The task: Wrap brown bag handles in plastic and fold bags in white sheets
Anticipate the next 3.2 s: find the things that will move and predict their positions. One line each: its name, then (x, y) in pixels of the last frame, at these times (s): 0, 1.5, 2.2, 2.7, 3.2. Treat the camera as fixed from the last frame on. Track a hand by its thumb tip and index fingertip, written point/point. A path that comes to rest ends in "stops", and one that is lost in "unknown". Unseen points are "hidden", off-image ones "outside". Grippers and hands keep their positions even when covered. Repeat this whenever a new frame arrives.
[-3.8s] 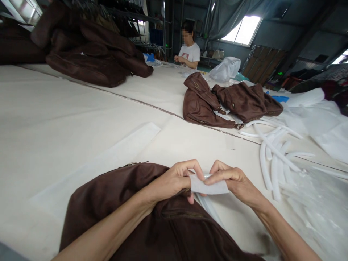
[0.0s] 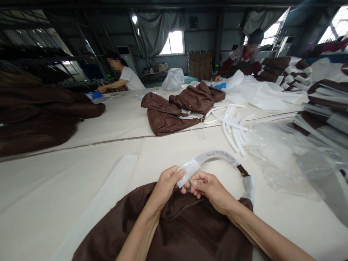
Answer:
brown handbag: (177, 228) (175, 221) (181, 245) (182, 233) (206, 208)
translucent plastic handle wrap: (212, 156) (213, 153) (210, 136) (210, 145) (210, 145)
left hand: (187, 170)/(186, 180) (195, 173)/(192, 175) (176, 133)/(176, 138) (129, 193)/(128, 193) (155, 231)/(150, 205)
right hand: (190, 180)/(191, 186) (234, 159)/(235, 153) (243, 159)/(243, 162) (263, 239)/(252, 213) (268, 195)/(256, 169)

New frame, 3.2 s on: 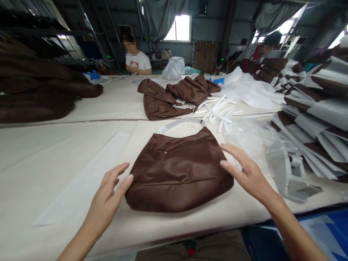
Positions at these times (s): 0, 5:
left hand: (136, 179)/(135, 166) (243, 208)/(256, 200)
right hand: (222, 164)/(219, 147) outside/(315, 199)

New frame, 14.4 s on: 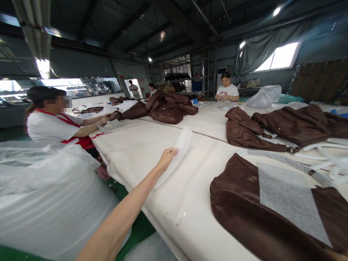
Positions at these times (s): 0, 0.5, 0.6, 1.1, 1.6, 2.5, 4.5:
brown handbag: hidden hidden hidden (294, 201) (284, 201) (280, 194) (266, 194)
white foam sheet: (177, 154) (177, 144) (178, 150) outside (286, 242) (289, 235) (284, 235)
left hand: (178, 148)/(178, 153) (176, 141)/(177, 144) (177, 141)/(177, 141) outside outside (262, 206)/(267, 211) (254, 209)/(270, 217)

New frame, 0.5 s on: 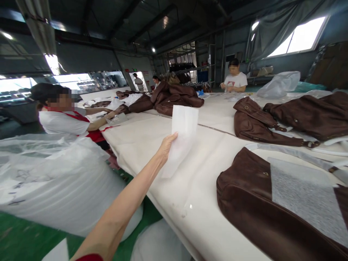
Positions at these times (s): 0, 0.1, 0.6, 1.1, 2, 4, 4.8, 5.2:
brown handbag: hidden hidden (315, 204) (303, 203) (297, 195) (279, 193) (304, 204) (297, 202)
white foam sheet: (182, 138) (183, 144) outside (318, 255) (320, 246) (312, 240) (325, 253) (313, 258)
white foam tube: hidden hidden hidden hidden hidden outside outside (317, 252)
left hand: (181, 135)/(182, 138) (182, 134)/(181, 135) outside outside (274, 205)/(280, 211) (265, 208)/(283, 217) (281, 213)/(286, 214) (274, 217)/(286, 222)

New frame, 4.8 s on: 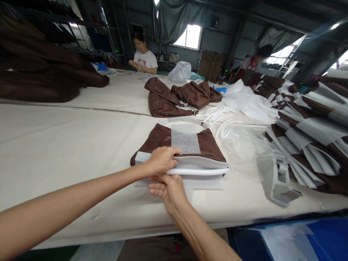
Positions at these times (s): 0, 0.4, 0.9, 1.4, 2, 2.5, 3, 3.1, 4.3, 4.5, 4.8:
long thin white wrapping strip: (185, 142) (185, 142) (185, 142) (185, 142) (185, 142) (191, 141) (195, 135) (197, 136) (182, 147) (184, 148) (185, 152)
white foam sheet: (185, 167) (183, 173) (177, 178) (180, 182) (180, 181) (192, 165) (192, 165) (189, 173) (176, 177) (179, 178) (182, 178)
white foam tube: (193, 172) (187, 169) hidden hidden hidden (202, 164) (202, 162) hidden hidden hidden hidden
left hand: (175, 161)/(178, 160) (173, 166)/(179, 164) (169, 166)/(172, 168) (160, 177)/(161, 177) (167, 186)/(178, 172) (169, 166)/(179, 161) (168, 166)/(179, 161) (168, 172)/(178, 167) (164, 173)/(176, 171) (166, 174)/(177, 171) (165, 177)/(179, 169)
right hand: (157, 170)/(156, 173) (153, 177)/(153, 180) (209, 174)/(202, 172) (211, 181)/(196, 176) (204, 199)/(198, 183) (199, 197)/(194, 181) (183, 202)/(173, 197) (184, 206)/(173, 199) (189, 169)/(184, 170) (188, 168)/(184, 171) (197, 205)/(187, 188)

